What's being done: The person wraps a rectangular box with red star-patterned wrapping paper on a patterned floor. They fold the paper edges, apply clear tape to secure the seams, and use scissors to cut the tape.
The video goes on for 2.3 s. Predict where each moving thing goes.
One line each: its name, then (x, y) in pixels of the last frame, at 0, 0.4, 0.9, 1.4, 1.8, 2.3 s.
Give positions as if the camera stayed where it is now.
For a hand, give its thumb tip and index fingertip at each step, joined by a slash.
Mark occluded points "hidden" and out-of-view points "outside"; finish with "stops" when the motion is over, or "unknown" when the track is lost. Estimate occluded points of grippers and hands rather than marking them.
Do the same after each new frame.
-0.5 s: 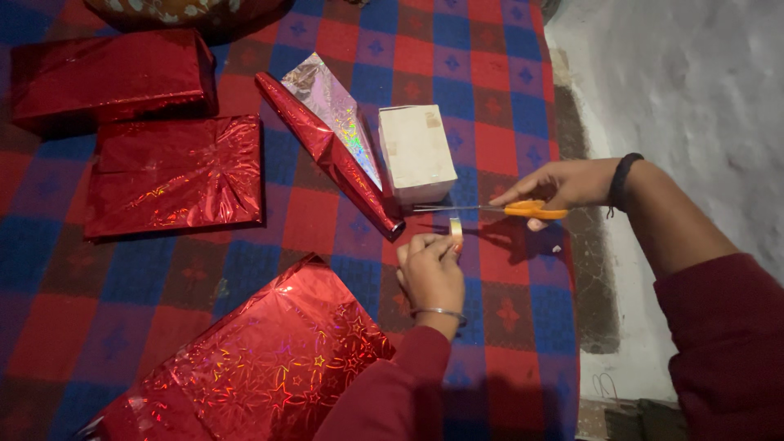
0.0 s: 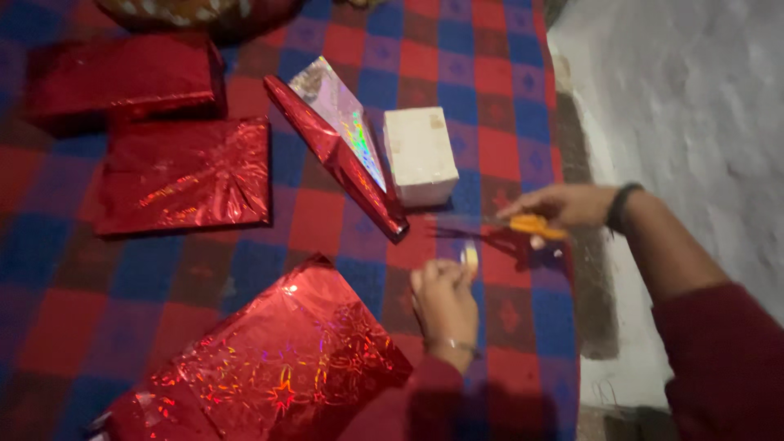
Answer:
orange-handled scissors: (505, 222) (502, 262) (492, 296) stops
small roll of clear tape: (469, 260) (459, 314) (447, 340) stops
large partly wrapped box in red star-patterned paper: (270, 370) (270, 370) (253, 417) (295, 368) (303, 371) (261, 348)
left hand: (470, 276)/(469, 270) (480, 327)/(466, 317) (351, 380)/(352, 355) (265, 324)/(234, 289) (221, 335)/(212, 327) (159, 408)/(149, 385)
right hand: (535, 246)/(496, 218) (529, 297)/(522, 260) (392, 366)/(394, 352) (383, 387)/(412, 378) (383, 388)/(415, 364) (365, 410)/(405, 379)

